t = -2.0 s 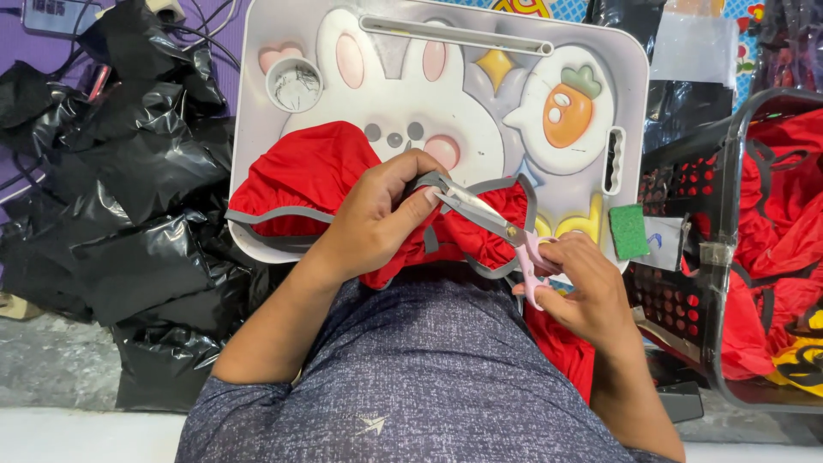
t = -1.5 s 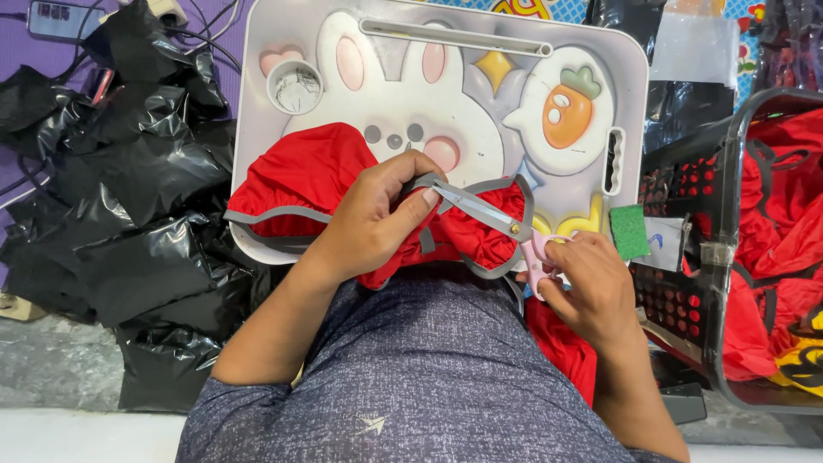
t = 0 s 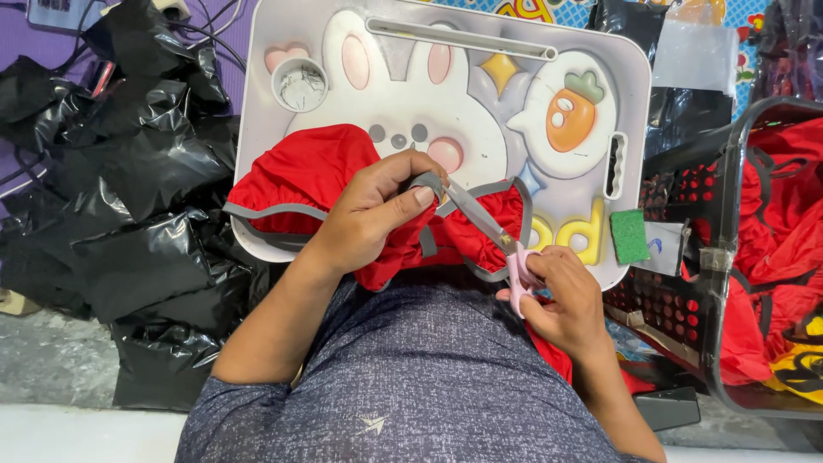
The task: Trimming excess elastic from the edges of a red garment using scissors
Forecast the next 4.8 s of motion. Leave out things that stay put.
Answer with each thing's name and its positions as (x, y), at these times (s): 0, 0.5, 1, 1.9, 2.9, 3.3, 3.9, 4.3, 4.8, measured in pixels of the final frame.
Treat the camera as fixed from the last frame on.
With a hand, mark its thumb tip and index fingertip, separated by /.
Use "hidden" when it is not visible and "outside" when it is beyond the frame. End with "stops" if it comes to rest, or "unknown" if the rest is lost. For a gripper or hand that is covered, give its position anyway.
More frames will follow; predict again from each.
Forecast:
red garment with gray elastic trim: (377, 206) (374, 205) (374, 205) (370, 204) (363, 208) (364, 212) (362, 212) stops
pink-handled scissors: (505, 239) (510, 239) (508, 237) (498, 244) (530, 237) (501, 248) (500, 246) (495, 244) (502, 240)
left hand: (432, 189)/(452, 186) (430, 193)/(446, 193) (427, 184)/(445, 183) (431, 197)/(444, 193) (420, 196)/(440, 198) (419, 194)/(438, 193) stops
right hand: (512, 285)/(521, 267) (530, 280)/(533, 269) (509, 283)/(523, 267) (508, 289)/(516, 273) (527, 282)/(543, 267) (516, 292)/(525, 273) (512, 286)/(519, 277) (500, 290)/(512, 273) (518, 281)/(525, 270)

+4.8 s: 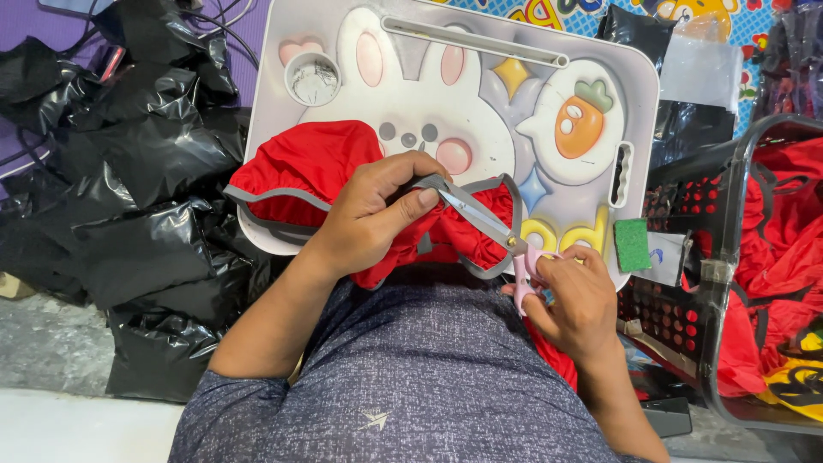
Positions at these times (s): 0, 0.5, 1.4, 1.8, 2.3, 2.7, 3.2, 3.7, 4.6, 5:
red garment with gray elastic trim: (375, 203) (370, 191) (394, 177) (420, 177) (419, 176) (417, 175) (417, 177) (418, 189) (410, 192) (411, 192)
pink-handled scissors: (512, 242) (566, 177) (561, 158) (569, 146) stops
left hand: (438, 188)/(453, 186) (436, 194)/(441, 201) (468, 212)/(478, 208) (481, 205)/(483, 216) (459, 211)/(452, 230) (445, 232)/(450, 240) (457, 221)/(471, 228) (480, 247)/(483, 197) (465, 222)/(462, 198) (461, 199)/(462, 190)
right hand: (525, 283)/(532, 273) (565, 239)/(582, 224) (570, 215)/(584, 205) (491, 224)/(491, 222) (496, 233)/(503, 229) (491, 221)/(492, 196) (486, 224)/(487, 224) (488, 234)/(488, 223) (477, 211)/(478, 207) (489, 208)/(495, 203)

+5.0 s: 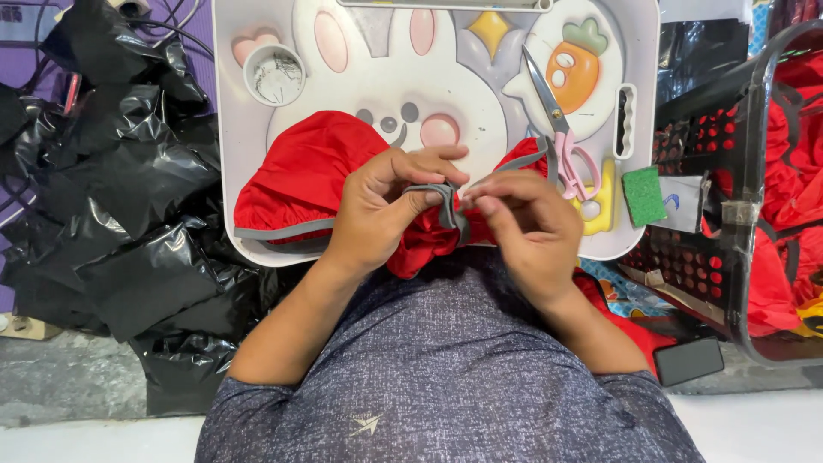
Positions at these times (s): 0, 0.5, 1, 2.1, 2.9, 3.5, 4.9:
red garment with gray elastic trim: (392, 193) (391, 192) (389, 185) (381, 200) (368, 196) (360, 190) (357, 185)
pink-handled scissors: (557, 116) (558, 117) (572, 113) (506, 219) (509, 222) (537, 219) (518, 234)
left hand: (447, 194)/(446, 184) (450, 192)/(447, 177) (451, 186)/(438, 166) (437, 175)/(425, 161) (436, 187)/(421, 167) (436, 196)/(419, 174) (438, 199)/(408, 185)
right hand: (480, 196)/(485, 188) (570, 191)/(589, 178) (580, 176)/(591, 172) (507, 266)/(529, 241) (520, 262)/(534, 244) (522, 280)/(546, 247) (531, 282)/(545, 253)

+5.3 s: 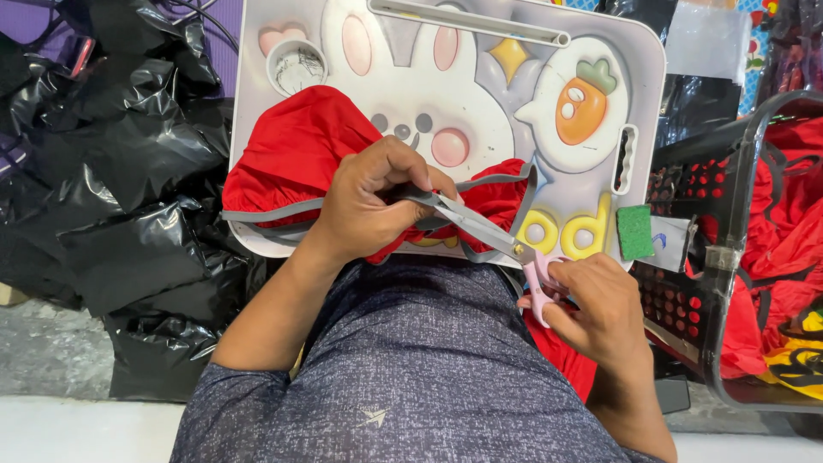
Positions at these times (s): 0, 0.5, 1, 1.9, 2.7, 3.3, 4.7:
pink-handled scissors: (518, 250) (549, 244) (525, 251) (542, 244) (526, 244) (531, 245) (501, 247)
left hand: (453, 204)/(429, 189) (449, 208)/(432, 200) (445, 204)/(422, 201) (443, 208)/(425, 190) (442, 209)/(430, 206) (438, 204)/(430, 199) (438, 212)/(428, 194)
right hand: (537, 295)/(545, 274) (550, 290)/(558, 271) (545, 296)/(557, 272) (558, 279)/(561, 268) (537, 281)/(543, 269) (518, 302)/(543, 272) (513, 286)/(520, 270)

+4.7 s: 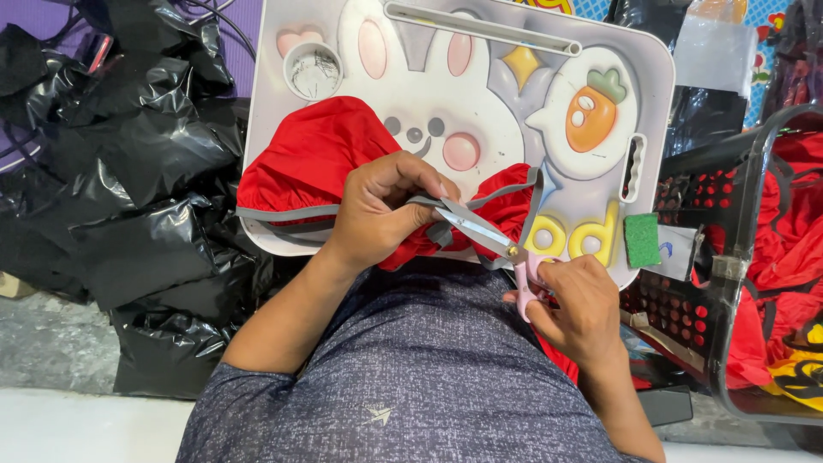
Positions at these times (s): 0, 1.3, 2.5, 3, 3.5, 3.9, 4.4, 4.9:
red garment with gray elastic trim: (387, 188) (386, 193) (381, 194) (372, 185) stops
pink-handled scissors: (512, 251) (522, 247) (530, 254) (513, 257) (521, 251) (519, 255) (525, 252) (537, 246)
left hand: (454, 214)/(444, 196) (453, 206)/(446, 189) (449, 208)/(437, 191) (449, 209)/(425, 196) (444, 214)/(420, 193) (450, 214)/(426, 187) (453, 214)/(427, 184) (454, 208)/(437, 170)
right hand: (522, 289)/(530, 274) (530, 290)/(535, 275) (522, 304)/(538, 282) (524, 307)/(535, 283) (541, 300)/(546, 280) (540, 304)/(546, 280) (546, 303)/(551, 283) (536, 294)/(546, 274)

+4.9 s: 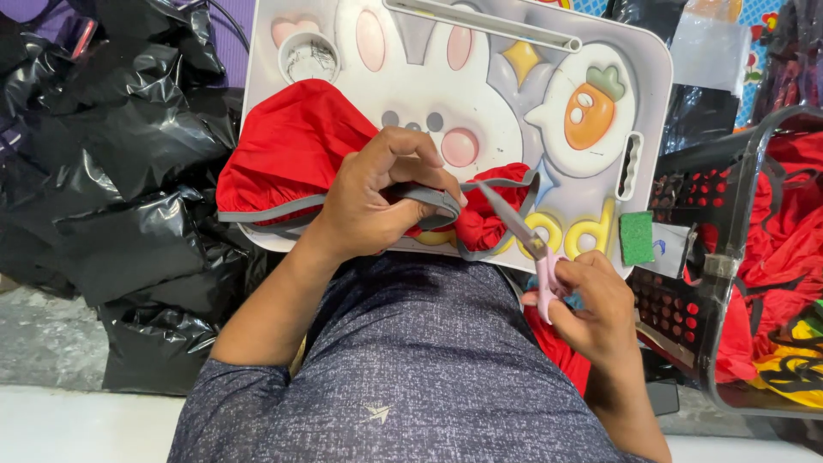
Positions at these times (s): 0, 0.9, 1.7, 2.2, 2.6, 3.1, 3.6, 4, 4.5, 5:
red garment with gray elastic trim: (374, 177) (397, 184) (393, 186) (408, 178) (417, 180) (414, 179) stops
pink-handled scissors: (536, 244) (513, 249) (516, 242) (612, 163) (528, 239) (535, 245) (538, 248) (535, 252) (534, 250) (542, 249)
left hand: (457, 207)/(440, 168) (470, 202)/(459, 183) (462, 204)/(451, 185) (468, 181)/(460, 177) (479, 189)/(465, 181) (478, 194)/(455, 190) (461, 185)/(438, 187) (472, 199)/(443, 185) stops
right hand: (535, 293)/(546, 272) (517, 298)/(531, 276) (519, 288)/(529, 275) (595, 230)/(610, 215) (538, 297)/(548, 267) (556, 300)/(561, 273) (565, 294)/(575, 280) (558, 302)/(565, 278) stops

